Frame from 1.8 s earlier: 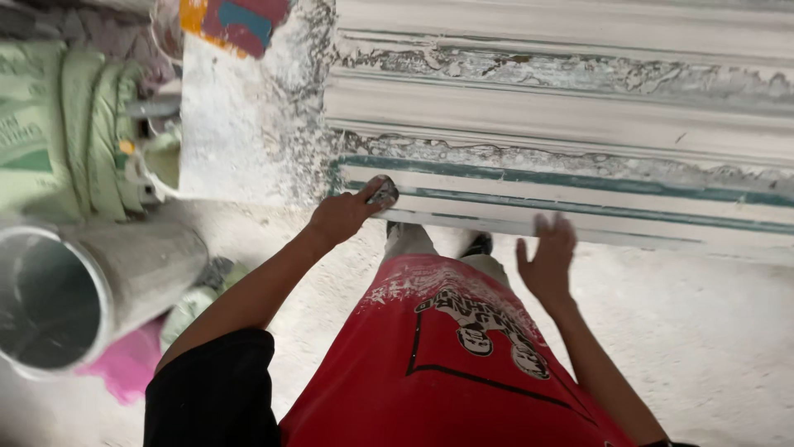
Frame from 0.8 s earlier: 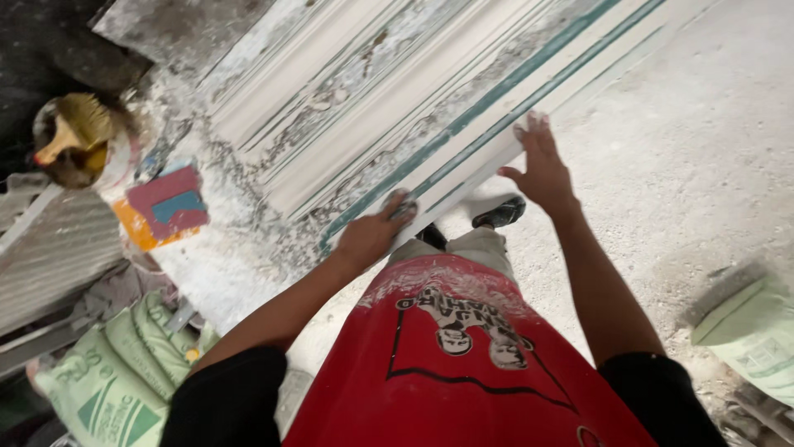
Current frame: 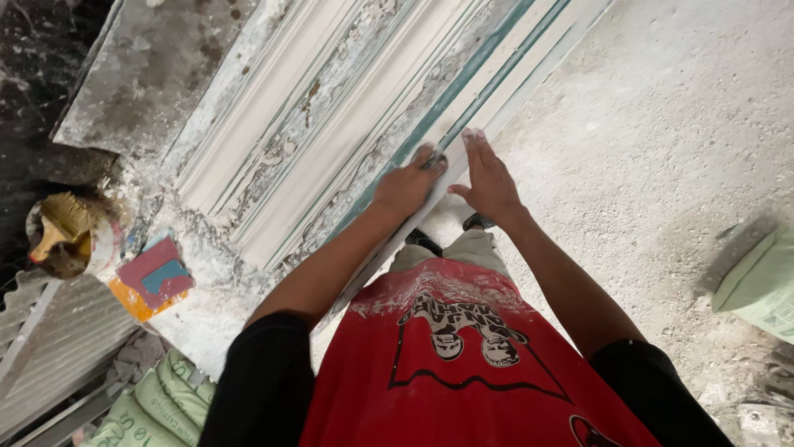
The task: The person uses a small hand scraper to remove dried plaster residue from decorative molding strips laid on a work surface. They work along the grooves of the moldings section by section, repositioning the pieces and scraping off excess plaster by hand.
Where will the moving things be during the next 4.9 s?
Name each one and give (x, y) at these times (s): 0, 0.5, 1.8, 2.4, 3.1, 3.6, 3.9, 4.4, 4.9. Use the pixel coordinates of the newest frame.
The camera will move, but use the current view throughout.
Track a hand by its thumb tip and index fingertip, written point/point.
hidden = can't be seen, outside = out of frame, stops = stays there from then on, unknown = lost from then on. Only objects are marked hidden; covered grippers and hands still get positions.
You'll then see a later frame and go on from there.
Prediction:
small metal hand scraper: (435, 161) (479, 106) outside outside outside outside outside outside outside
left hand: (428, 182)/(448, 167) (461, 132)/(488, 115) (557, 14)/outside outside outside outside outside outside outside
right hand: (449, 192)/(468, 135) (482, 173)/(510, 140) (582, 124)/(583, 109) (627, 40)/(626, 27) outside outside outside outside outside

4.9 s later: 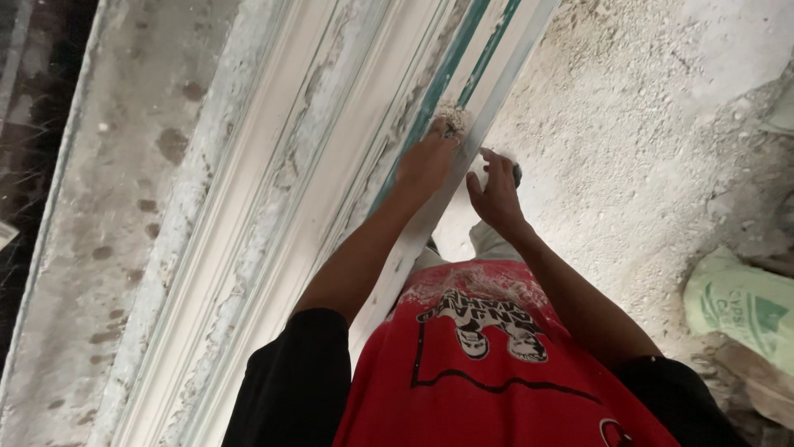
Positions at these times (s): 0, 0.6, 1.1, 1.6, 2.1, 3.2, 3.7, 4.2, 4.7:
small metal hand scraper: (449, 128) (494, 28) outside outside outside (508, 247) (466, 404) outside outside
left hand: (444, 156)/(456, 140) (486, 59)/(503, 42) outside outside outside (521, 243)/(520, 233) (480, 403)/(489, 381) outside outside
right hand: (470, 177)/(482, 149) (515, 105)/(521, 80) (546, 66)/(550, 46) (588, 28)/(593, 11) (579, 19)/(576, 38) (530, 191)/(526, 192) (491, 386)/(498, 381) outside outside

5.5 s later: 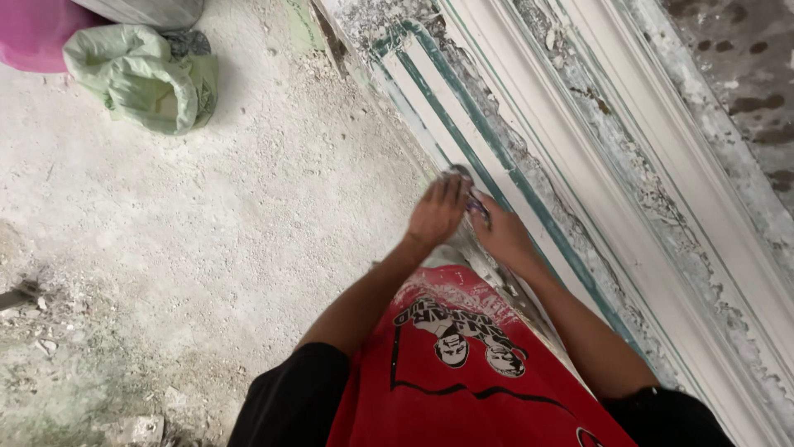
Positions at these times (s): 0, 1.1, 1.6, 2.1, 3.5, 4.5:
small metal hand scraper: (465, 189) (444, 168) (435, 150) (429, 144) (438, 190) (437, 178)
left hand: (464, 194)/(467, 169) (439, 187)/(441, 166) (429, 159)/(432, 137) (420, 150)/(425, 126) (399, 183)/(436, 199) (418, 165)/(435, 200)
right hand: (474, 213)/(477, 194) (447, 188)/(450, 165) (439, 172)/(442, 146) (433, 164)/(437, 141) (453, 250)/(454, 246) (497, 287)/(491, 267)

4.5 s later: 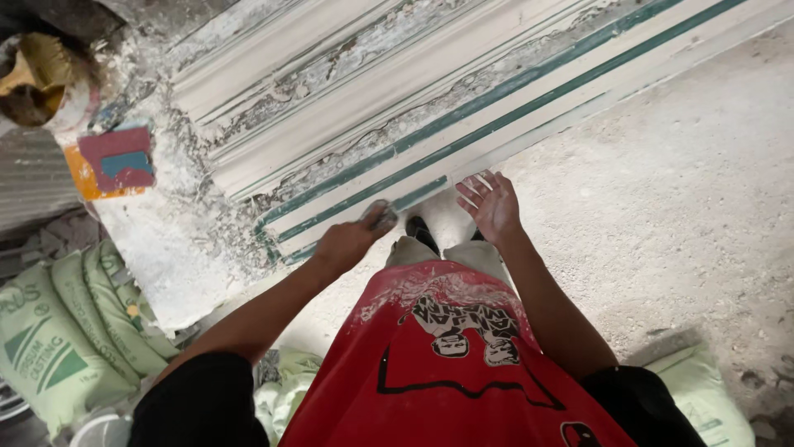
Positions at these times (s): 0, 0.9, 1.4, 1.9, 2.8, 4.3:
small metal hand scraper: (380, 217) (418, 199) (445, 186) (448, 186) (590, 100) (596, 105)
left hand: (364, 234)/(400, 222) (403, 214)/(432, 205) (435, 203)/(460, 193) (430, 205)/(462, 193) (580, 121)/(598, 114) (577, 129)/(607, 120)
right hand: (502, 170)/(481, 170) (528, 162)/(500, 158) (540, 161)/(510, 154) (536, 171)/(525, 168) (635, 93)/(609, 91) (657, 112)/(638, 125)

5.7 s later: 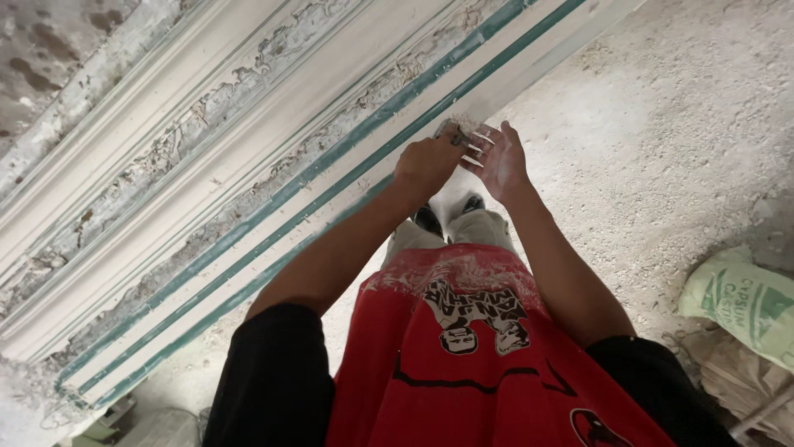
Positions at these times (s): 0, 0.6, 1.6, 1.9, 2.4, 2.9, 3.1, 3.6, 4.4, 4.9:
small metal hand scraper: (453, 134) (490, 98) (507, 82) (453, 131) (465, 128) (527, 76) (491, 105) (560, 46) (515, 88) (571, 47)
left hand: (446, 158)/(462, 147) (479, 120)/(500, 109) (494, 109)/(516, 95) (444, 146)/(476, 133) (454, 145)/(487, 127) (505, 102)/(540, 83) (473, 125)/(510, 110) (544, 72)/(578, 54) (512, 96)/(546, 81) (552, 77)/(585, 56)
right hand: (505, 111)/(469, 114) (545, 77)/(526, 79) (605, 20)/(575, 32) (619, 12)/(577, 34) (634, 2)/(580, 21) (635, 42)/(600, 54) (629, 60)/(616, 57) outside outside outside

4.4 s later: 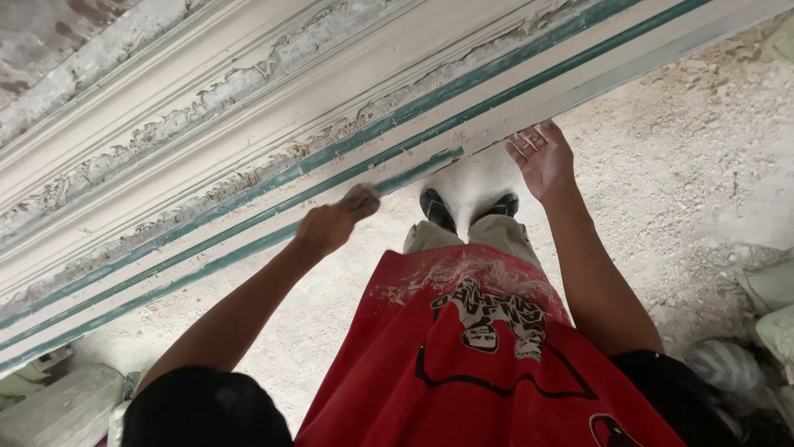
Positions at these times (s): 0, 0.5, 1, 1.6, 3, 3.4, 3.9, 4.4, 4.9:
small metal hand scraper: (362, 201) (412, 178) (429, 171) (399, 180) (537, 130) (559, 111) (549, 107) (524, 121) (543, 114)
left hand: (359, 206)/(391, 200) (392, 200)/(423, 188) (412, 189)/(445, 175) (379, 197)/(413, 190) (506, 152)/(535, 143) (537, 139)/(566, 122) (527, 136)/(560, 121) (508, 135)/(551, 118) (531, 128)/(569, 115)
right hand: (543, 118)/(530, 109) (565, 111)/(536, 106) (577, 109)/(539, 108) (530, 163)/(539, 156) (658, 69)/(624, 83) (683, 53)/(635, 69) (709, 49)/(652, 59) (781, 6)/(723, 20) (780, 3)/(723, 24)

